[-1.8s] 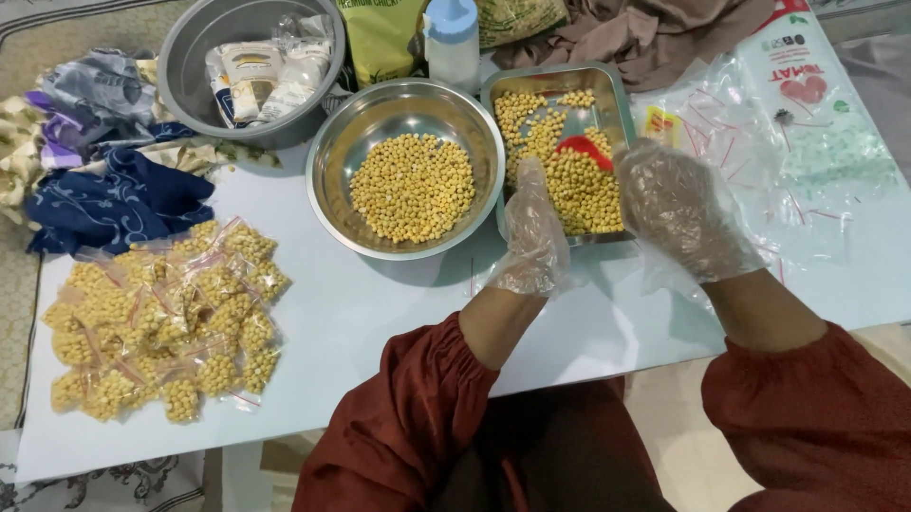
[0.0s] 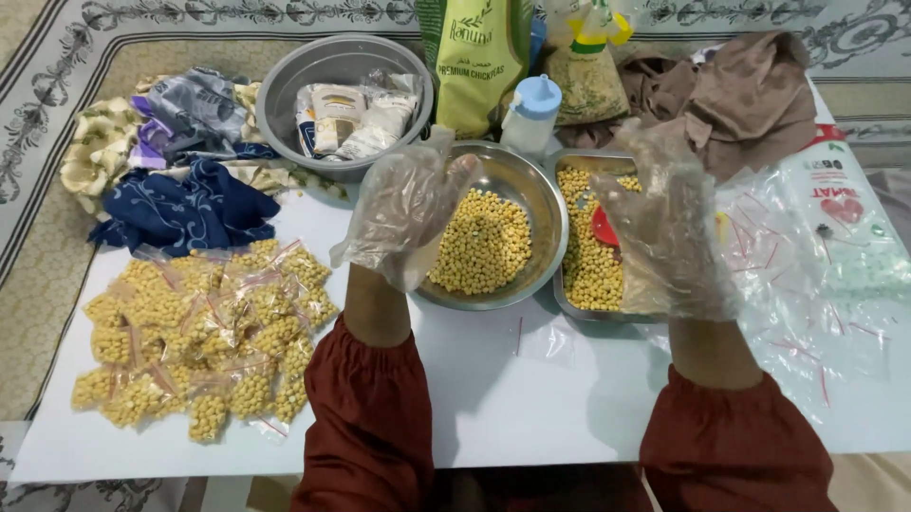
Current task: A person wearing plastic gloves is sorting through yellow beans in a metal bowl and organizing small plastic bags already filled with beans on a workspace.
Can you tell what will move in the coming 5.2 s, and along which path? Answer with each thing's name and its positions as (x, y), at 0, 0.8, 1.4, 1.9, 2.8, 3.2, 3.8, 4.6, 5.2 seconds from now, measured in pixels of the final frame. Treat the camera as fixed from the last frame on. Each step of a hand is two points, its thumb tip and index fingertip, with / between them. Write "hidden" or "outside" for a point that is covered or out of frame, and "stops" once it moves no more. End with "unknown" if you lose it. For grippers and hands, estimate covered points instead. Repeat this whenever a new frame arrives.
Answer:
squeeze bottle with blue cap: (531, 118) (556, 68) (476, 216) (489, 251) (515, 189) (485, 231) (545, 106) stops
left hand: (445, 210)/(445, 157) (446, 158)/(412, 124) (440, 159)/(406, 119) (449, 157)/(410, 113) (454, 163)/(417, 114) (454, 163)/(419, 116) (460, 167)/(426, 119) (460, 236)/(458, 227) (453, 241)/(457, 193)
right hand: (616, 163)/(594, 159) (521, 82)/(560, 14) (481, 202)/(488, 184) (513, 242)/(485, 226) (523, 222)/(515, 180) (535, 263)/(508, 215) (524, 109)/(556, 65) (491, 241)/(491, 206) (485, 270)/(493, 184)

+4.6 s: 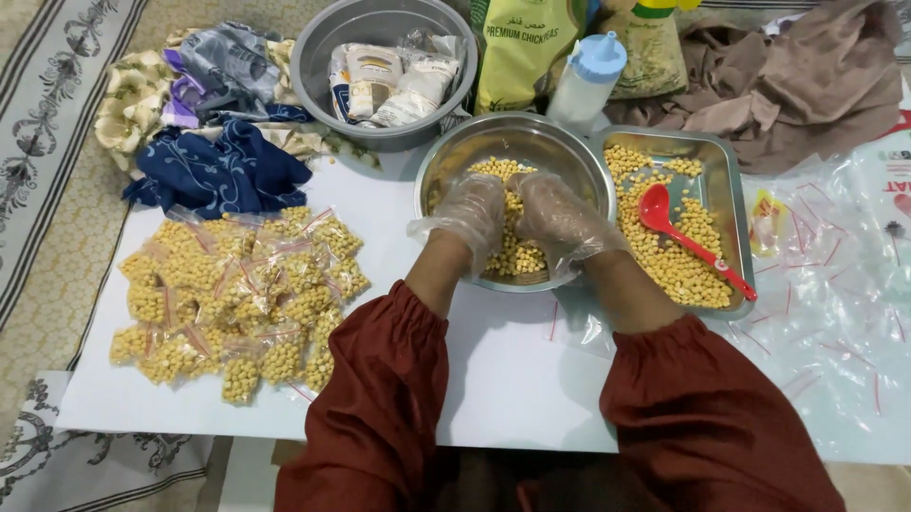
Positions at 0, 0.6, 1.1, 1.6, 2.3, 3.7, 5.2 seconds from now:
left hand: (487, 217)/(485, 207) (480, 223)/(487, 172) (492, 207)/(490, 187) (477, 230)/(477, 215) (480, 245)/(467, 164) (496, 214)/(497, 193) (477, 219)/(469, 186)
right hand: (521, 225)/(522, 186) (513, 254)/(525, 162) (517, 198)/(508, 177) (509, 248)/(513, 188) (528, 243)/(538, 172) (528, 215)/(515, 182) (530, 229)/(520, 189)

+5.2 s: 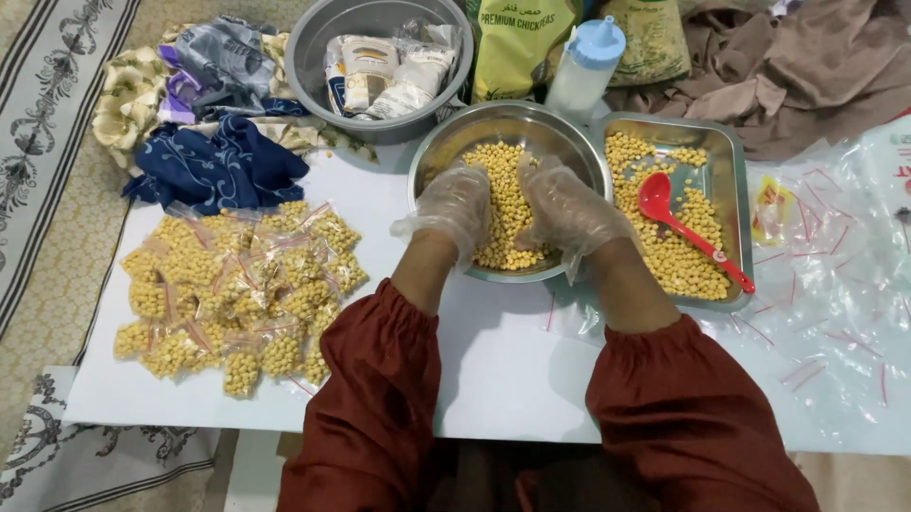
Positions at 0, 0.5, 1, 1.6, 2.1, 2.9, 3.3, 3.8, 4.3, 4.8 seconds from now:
left hand: (479, 209)/(471, 175) (509, 188)/(512, 142) (481, 213)/(484, 199) (485, 198)/(469, 157) (482, 210)/(492, 200) (476, 237)/(479, 199) (488, 177)/(494, 156) (499, 189)/(483, 182) (494, 191)/(476, 162) (501, 171)/(503, 193)
right hand: (532, 220)/(522, 178) (526, 178)/(506, 167) (514, 230)/(515, 190) (561, 182)/(518, 182) (531, 214)/(506, 182) (521, 254)/(518, 193) (518, 190)/(498, 163) (528, 182)/(512, 171) (547, 184)/(529, 155) (558, 194)/(536, 171)

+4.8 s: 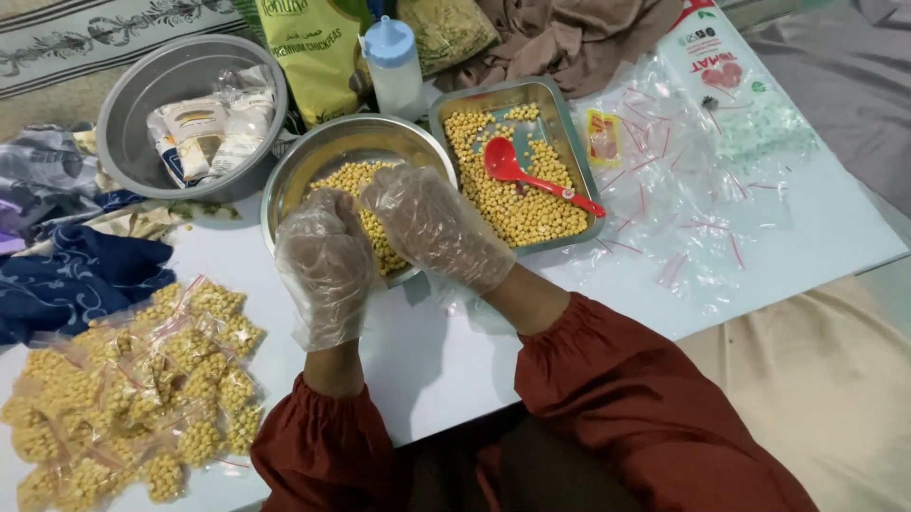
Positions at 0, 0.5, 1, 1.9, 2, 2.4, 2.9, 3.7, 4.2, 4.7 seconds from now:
batch of loose yellow beans: (367, 210) (380, 228) stops
small clear zip bag: hidden hidden hidden hidden hidden (643, 99) (555, 96) (336, 136) (337, 150) (344, 156)
left hand: (337, 185)/(351, 204) (436, 200)/(416, 168) (573, 154)/(581, 129) (620, 130)/(617, 131) (620, 130)/(616, 130) (633, 119)/(630, 110) (536, 111)/(532, 102) (357, 165)/(366, 165) (336, 138)/(341, 140) (346, 146)/(352, 149)
right hand: (400, 189)/(370, 175) (491, 162)/(483, 144) (724, 109)/(727, 96) (643, 129)/(641, 127) (646, 124)/(639, 119) (659, 110)/(646, 110) (582, 84)/(570, 75) (324, 161)/(312, 152) (341, 162)/(321, 158) (342, 167)/(323, 153)

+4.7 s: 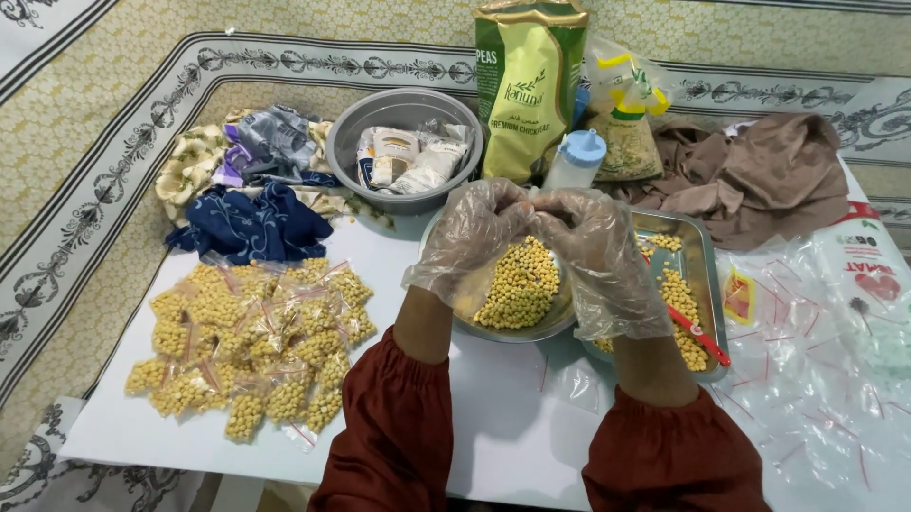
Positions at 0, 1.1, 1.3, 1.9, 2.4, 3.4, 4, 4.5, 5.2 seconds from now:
small clear zip bag: (531, 213) (541, 214) (539, 211) (545, 221) (555, 221) (545, 228) (526, 241) (529, 232) (507, 237)
left hand: (531, 207)/(531, 211) (538, 207)/(535, 200) (533, 210)/(536, 201) (540, 226)/(549, 216) (543, 226)/(551, 212) (536, 226)/(536, 219) (551, 246)/(536, 215) (528, 238)/(518, 224) (524, 237)/(511, 227)
right hand: (534, 220)/(523, 205) (532, 216)/(533, 201) (543, 222)/(538, 203) (552, 220)/(550, 207) (555, 222)/(558, 198) (533, 232)/(535, 229) (535, 246)/(521, 238) (540, 233)/(528, 237) (534, 230)/(524, 224)

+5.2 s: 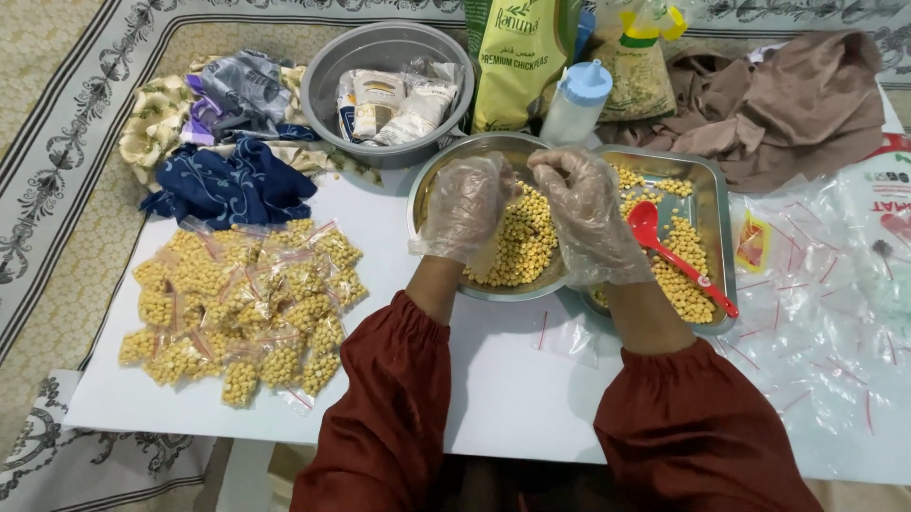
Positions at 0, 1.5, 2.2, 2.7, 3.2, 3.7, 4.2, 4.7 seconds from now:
batch of loose yellow beans: (520, 239) (505, 246) (507, 250) (514, 260) (513, 250) (515, 263) (511, 260) (509, 258)
small clear zip bag: (510, 186) (491, 207) stops
left hand: (527, 186)/(514, 175) (484, 209)/(481, 208) (501, 204)/(491, 201) (517, 215)/(513, 198) (503, 214)/(490, 206) (508, 222)/(491, 195) (504, 217)/(493, 204) (480, 207)/(475, 181)
right hand: (538, 178)/(527, 171) (517, 254)/(517, 234) (510, 241)/(514, 228) (519, 166)/(514, 173) (533, 248)/(534, 244) (528, 165)/(503, 167) (523, 229)/(519, 226) (517, 227)/(519, 201)

